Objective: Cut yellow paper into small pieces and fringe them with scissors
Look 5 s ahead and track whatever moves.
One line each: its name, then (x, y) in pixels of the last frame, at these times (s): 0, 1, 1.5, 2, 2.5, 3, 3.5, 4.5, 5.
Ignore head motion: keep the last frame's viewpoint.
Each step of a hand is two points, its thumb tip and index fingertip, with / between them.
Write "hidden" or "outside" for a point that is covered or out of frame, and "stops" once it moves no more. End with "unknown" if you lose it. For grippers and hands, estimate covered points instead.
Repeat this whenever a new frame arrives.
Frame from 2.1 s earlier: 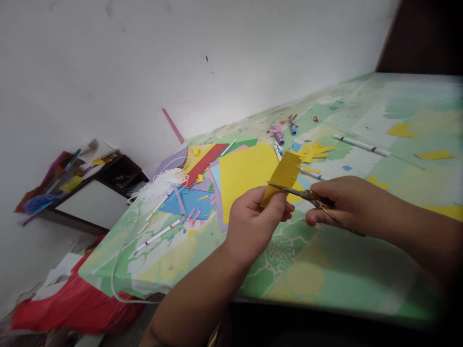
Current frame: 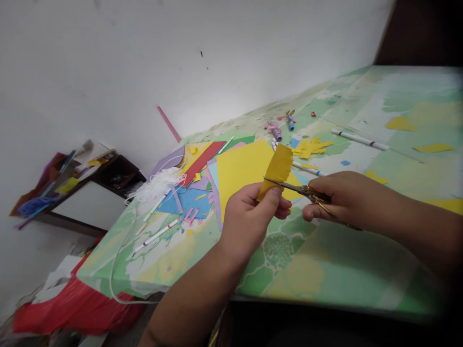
left hand: (281, 187)/(284, 196) (281, 185)/(285, 200) (281, 187)/(285, 200) (281, 185)/(284, 194) (276, 184)/(281, 196) (280, 188)/(285, 202) (281, 187)/(286, 199) (280, 187)/(287, 201) (283, 188)/(289, 205)

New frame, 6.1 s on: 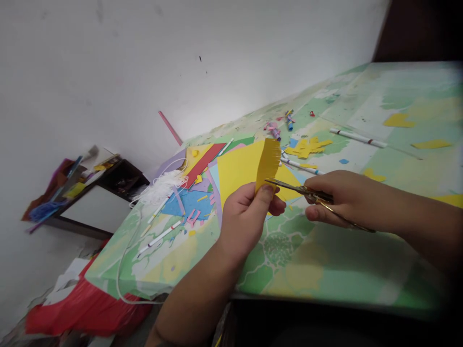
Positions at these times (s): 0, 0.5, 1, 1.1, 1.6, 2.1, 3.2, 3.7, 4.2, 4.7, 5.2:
fringed yellow paper strip: (268, 164) (275, 168) (281, 171) (280, 170) (276, 170) (274, 165) (272, 163) (275, 165) (278, 167) (272, 162) (271, 164)
left hand: (271, 185)/(279, 193) (275, 190)/(282, 202) (273, 192)/(279, 200) (273, 192)/(279, 200) (275, 187)/(282, 202) (274, 184)/(281, 197) (271, 178)/(277, 191) (277, 180)/(278, 194) (277, 182)/(280, 193) stops

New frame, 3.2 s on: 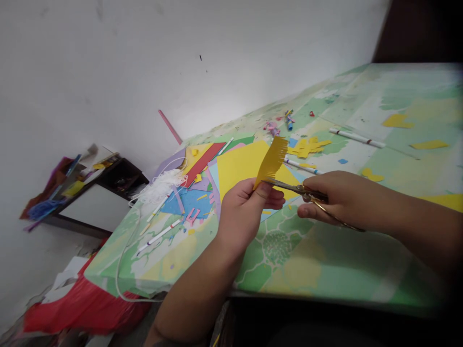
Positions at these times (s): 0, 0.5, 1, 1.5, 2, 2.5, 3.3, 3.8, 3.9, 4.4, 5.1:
fringed yellow paper strip: (271, 162) (275, 164) (277, 166) (271, 161) (271, 163) (281, 163) (271, 166) (280, 169) (280, 168) (285, 167) (270, 164)
left hand: (271, 177)/(276, 190) (276, 178)/(278, 193) (276, 181)/(279, 192) (275, 182)/(280, 190) (275, 184)/(281, 191) (275, 187)/(284, 198) (276, 185)/(283, 195) (275, 182)/(282, 199) (274, 182)/(281, 199) (278, 184)/(282, 196) (275, 184)/(280, 192)

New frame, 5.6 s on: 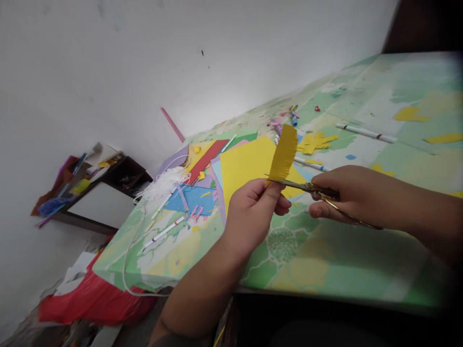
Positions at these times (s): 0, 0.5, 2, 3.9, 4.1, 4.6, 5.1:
gold-handled scissors: (310, 187) (309, 188) (308, 188) (345, 135) (327, 157) (329, 155) (326, 161)
fringed yellow paper strip: (283, 156) (286, 155) (280, 154) (296, 190) (301, 197) (312, 198) (291, 192)
left hand: (281, 180)/(285, 193) (283, 179)/(286, 195) (280, 179)/(283, 190) (285, 203)/(282, 203) (288, 204)/(285, 207) (292, 193)/(292, 185) (289, 182)/(281, 183)
right hand: (302, 210)/(328, 206) (300, 211)/(329, 207) (297, 213)/(326, 209) (305, 175)/(311, 170) (299, 187)/(304, 182) (304, 192)/(314, 185) (303, 187)/(316, 187)

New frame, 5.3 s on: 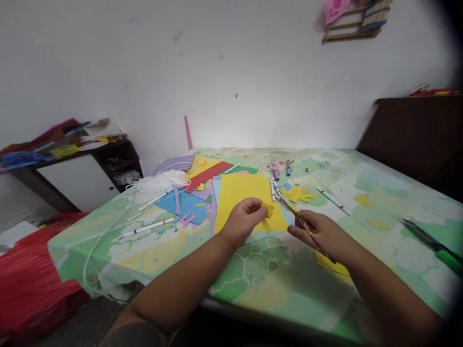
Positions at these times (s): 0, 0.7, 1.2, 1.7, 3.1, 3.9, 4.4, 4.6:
gold-handled scissors: (295, 213) (288, 224) stops
fringed yellow paper strip: (268, 215) (266, 223) (266, 228) (265, 229) (261, 225) (265, 227) stops
left hand: (271, 209)/(264, 208) (278, 219)/(274, 218) (276, 220)/(275, 221) (274, 221)/(274, 222) (269, 212)/(267, 213) (271, 217)/(271, 218) stops
right hand: (286, 226)/(302, 231) (279, 238)/(295, 240) (279, 239)/(296, 242) (277, 239)/(298, 242) (278, 236)/(298, 241) (277, 239)/(296, 244) (277, 238)/(301, 243) (278, 239)/(302, 243)

